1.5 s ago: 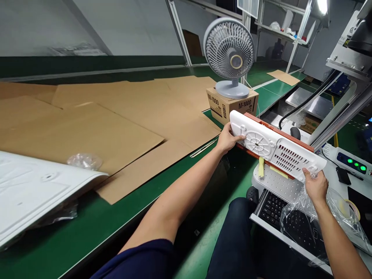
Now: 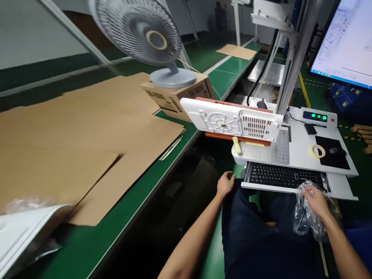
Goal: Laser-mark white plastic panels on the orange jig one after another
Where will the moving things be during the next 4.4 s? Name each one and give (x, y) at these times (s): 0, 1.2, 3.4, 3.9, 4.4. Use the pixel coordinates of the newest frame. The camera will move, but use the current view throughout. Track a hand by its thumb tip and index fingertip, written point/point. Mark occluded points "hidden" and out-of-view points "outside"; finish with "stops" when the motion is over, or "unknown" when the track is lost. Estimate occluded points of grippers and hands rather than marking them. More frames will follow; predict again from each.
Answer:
clear plastic bag: (309, 211) (308, 211) (288, 196) (300, 199) (297, 208)
left hand: (233, 175)/(232, 173) (241, 177)/(239, 179) unknown
right hand: (302, 187)/(303, 191) (298, 185)/(302, 187) (286, 207)/(287, 194) (302, 204)/(300, 192) (296, 213)/(296, 196)

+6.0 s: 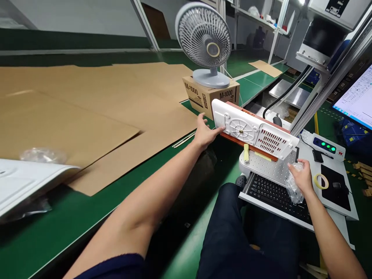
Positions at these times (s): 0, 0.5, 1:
clear plastic bag: (295, 184) (284, 168) (283, 164)
left hand: (227, 129)/(206, 114) (227, 122)/(218, 114) (228, 121)/(219, 114)
right hand: (289, 164)/(298, 161) (281, 147)/(287, 148) (282, 146)/(287, 149)

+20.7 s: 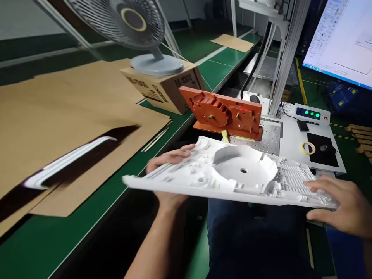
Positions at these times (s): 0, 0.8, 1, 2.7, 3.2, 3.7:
white plastic panel: (238, 174) (221, 136) (222, 122) (224, 110) (220, 110) (220, 110)
clear plastic bag: hidden hidden (288, 176) (282, 166) (303, 200) (306, 231)
left hand: (192, 177)/(179, 163) (178, 135)/(159, 126) (181, 116)/(170, 107) (189, 106)/(176, 98) (205, 157)/(198, 152) (227, 173)/(226, 172)
right hand: (311, 200)/(309, 187) (277, 149)/(284, 149) (266, 137)/(274, 141) (263, 123)/(269, 123) (295, 154)/(297, 158) (300, 211)/(304, 219)

